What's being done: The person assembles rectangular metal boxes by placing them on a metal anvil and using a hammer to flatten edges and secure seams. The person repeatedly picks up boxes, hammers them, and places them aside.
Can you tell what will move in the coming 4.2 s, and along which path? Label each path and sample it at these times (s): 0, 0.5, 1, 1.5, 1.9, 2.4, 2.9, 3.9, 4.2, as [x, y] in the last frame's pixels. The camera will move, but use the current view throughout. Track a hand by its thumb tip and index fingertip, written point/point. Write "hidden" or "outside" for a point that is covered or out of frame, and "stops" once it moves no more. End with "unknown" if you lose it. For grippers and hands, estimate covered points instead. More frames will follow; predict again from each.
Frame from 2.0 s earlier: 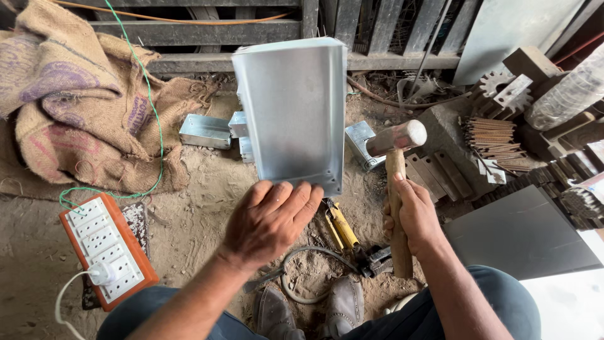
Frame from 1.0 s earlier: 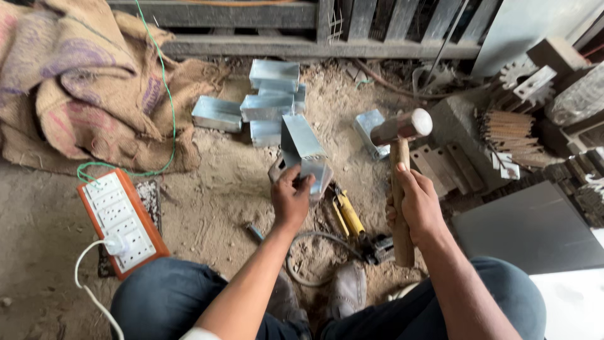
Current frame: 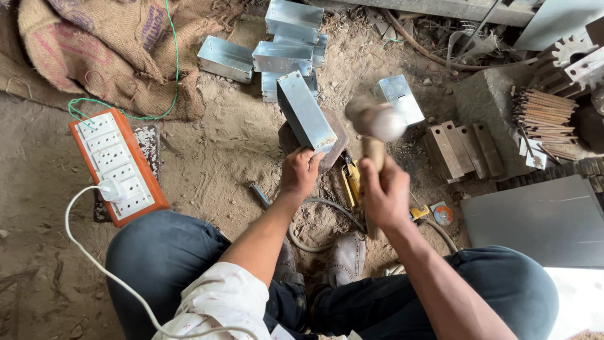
open rectangular sheet-metal box: [305, 113] [307, 114] [307, 112] [307, 115] [305, 115] [306, 115] [305, 113] [313, 103] [307, 131]
wooden-handled hammer: [374, 159] [357, 171] [356, 170] [352, 172] [346, 170] [347, 168] [346, 169] [378, 154] [401, 149]
left hand: [319, 153]/[318, 157] [319, 153]/[319, 155] [319, 152]/[317, 157] [320, 153]/[318, 155] [320, 155]/[318, 157] [319, 156]/[317, 159] [320, 156]/[315, 158] [314, 133]/[307, 138] [309, 118]/[311, 124]
right hand: [366, 160]/[359, 168] [349, 165]/[353, 177] [350, 166]/[350, 182] [345, 170]/[351, 185] [340, 171]/[346, 184] [342, 169]/[346, 183] [340, 168]/[345, 187] [372, 150]/[366, 165] [400, 143]/[389, 161]

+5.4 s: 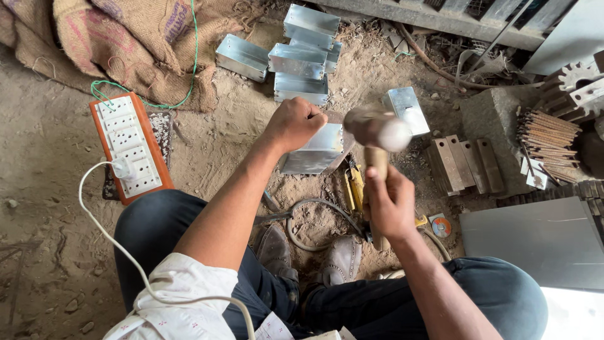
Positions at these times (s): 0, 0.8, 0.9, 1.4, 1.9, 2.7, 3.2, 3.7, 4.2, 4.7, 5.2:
open rectangular sheet-metal box: [314, 149] [317, 151] [315, 152] [317, 149] [320, 133] [333, 138] [318, 122] [312, 116] stops
wooden-handled hammer: [377, 168] [379, 162] [370, 165] [378, 163] [397, 162] [392, 164] [394, 163] [396, 159] [374, 165] [365, 174] [366, 172]
left hand: [320, 117]/[305, 132] [326, 121]/[327, 126] [326, 123]/[324, 132] [330, 122]/[322, 131] [328, 116]/[326, 115] [335, 173]/[335, 180] [323, 164]/[319, 180] [328, 157]/[324, 161] [330, 158]/[324, 167] [331, 156]/[328, 164] [329, 156]/[325, 156]
right hand: [371, 167]/[365, 182] [375, 159]/[367, 177] [364, 159]/[362, 180] [374, 159]/[367, 176] [397, 150]/[388, 171] [385, 157]/[380, 171] [389, 159]/[383, 171] [392, 164]/[382, 176] [372, 162]/[365, 178] [361, 165]/[358, 181] [362, 164]/[360, 185]

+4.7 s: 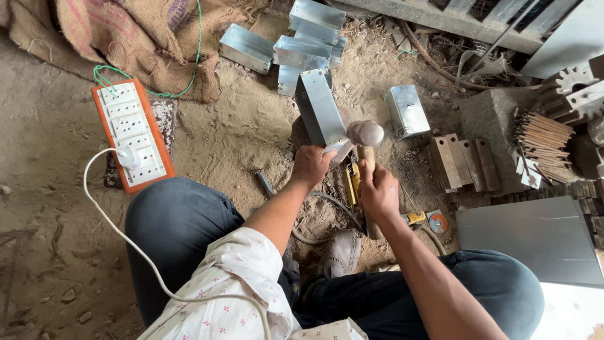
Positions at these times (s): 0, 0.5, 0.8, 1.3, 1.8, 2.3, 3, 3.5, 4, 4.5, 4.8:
open rectangular sheet-metal box: [320, 110] [317, 110] [317, 109] [318, 111] [319, 110] [320, 110] [321, 111] [321, 110] [328, 126] [330, 150] [325, 142]
wooden-handled hammer: [367, 170] [369, 168] [363, 173] [361, 170] [359, 169] [358, 166] [352, 167] [368, 172] [345, 232] [320, 247] [342, 251]
left hand: [333, 151]/[329, 159] [331, 152]/[327, 151] [331, 152]/[327, 158] [331, 151]/[325, 156] [331, 153]/[322, 160] [331, 153]/[322, 162] [328, 155]/[322, 160] [331, 151]/[328, 151] [348, 147]/[347, 139] [346, 182]/[348, 174] [340, 180]/[345, 170]
right hand: [363, 160]/[361, 176] [365, 160]/[362, 181] [360, 163]/[357, 180] [359, 164]/[358, 184] [359, 162]/[356, 180] [355, 164]/[358, 179] [355, 164]/[355, 183] [372, 162]/[366, 181] [330, 216]/[340, 235] [326, 251]/[310, 242] [328, 188]/[330, 182]

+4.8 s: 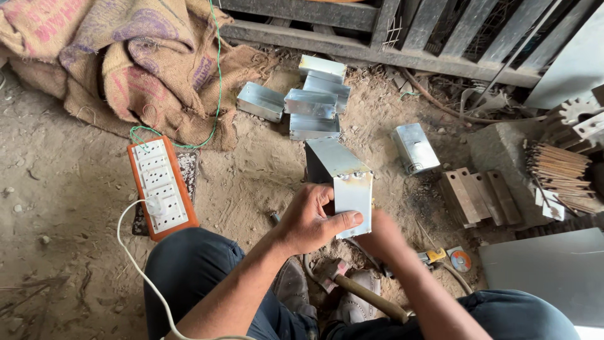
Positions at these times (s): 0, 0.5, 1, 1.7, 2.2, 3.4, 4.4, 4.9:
open rectangular sheet-metal box: [342, 184] [345, 189] [345, 194] [337, 193] [340, 203] [370, 164] [391, 185] [355, 183]
left hand: [357, 219]/[361, 209] [360, 216]/[362, 209] [360, 213]/[363, 205] [338, 186]/[343, 179] [328, 175]/[333, 172] [380, 236]/[368, 229] [357, 195]/[360, 159] [288, 151]/[275, 137]
right hand: [346, 225]/[347, 219] [373, 196]/[373, 188] [371, 199]/[372, 191] [367, 203]/[370, 195] [367, 204]/[367, 195] [408, 192]/[363, 183] [427, 194]/[362, 188] [355, 217]/[373, 173]

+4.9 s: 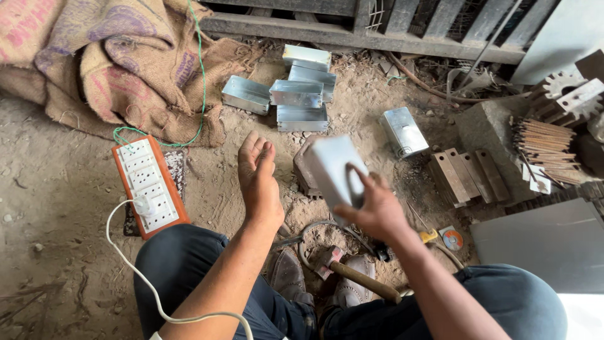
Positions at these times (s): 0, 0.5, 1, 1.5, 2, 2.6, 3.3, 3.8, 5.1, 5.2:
open rectangular sheet-metal box: [340, 174] [367, 151] [354, 169] [352, 169] [350, 171] [349, 171] [363, 168] [365, 170] [391, 162] [391, 161]
left hand: [268, 145]/[256, 131] [315, 162]/[326, 158] [315, 170]/[326, 151] [319, 172]/[318, 148] [319, 171]/[320, 149] [319, 172]/[319, 151] [348, 187]/[338, 152] [347, 188]/[340, 153] [347, 229]/[363, 161] [347, 230]/[363, 161]
right hand: [341, 208]/[358, 162] [404, 175]/[357, 165] [383, 184]/[352, 177] [386, 186]/[349, 171] [381, 188]/[349, 174] [380, 189]/[350, 175] [390, 167]/[351, 169] [392, 169]/[355, 168] [403, 164]/[367, 158] [403, 166]/[366, 159]

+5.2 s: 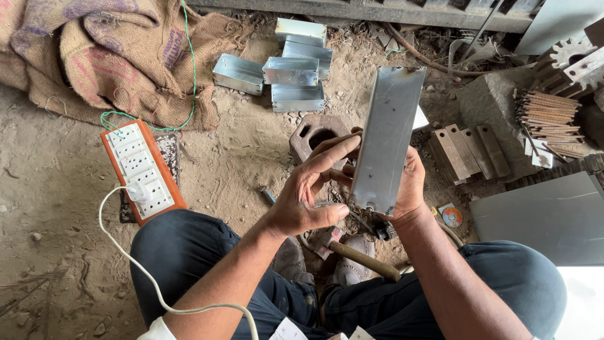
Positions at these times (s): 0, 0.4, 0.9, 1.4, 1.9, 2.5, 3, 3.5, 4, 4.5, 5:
open rectangular sheet-metal box: [387, 139] [384, 140] [379, 136] [338, 146] [329, 161] [334, 168] [327, 166] [359, 178] [331, 187] [337, 137] [332, 140]
left hand: [341, 211]/[356, 138] [342, 211]/[355, 138] [339, 193]/[347, 138] [317, 148]/[325, 144] [301, 146]/[312, 143] [316, 155]/[312, 153] [310, 161]/[297, 158] [312, 164]/[333, 142] [312, 177]/[317, 179] [309, 163]/[298, 154] [312, 166]/[297, 155]
right hand: [400, 143]/[361, 137] [395, 143]/[363, 139] [399, 137]/[357, 134] [377, 144]/[348, 143] [360, 148]/[335, 158] [359, 161]/[350, 161] [372, 151]/[347, 156] [400, 172]/[356, 168] [345, 194]/[344, 198] [357, 141]/[358, 142] [350, 145]/[353, 142]

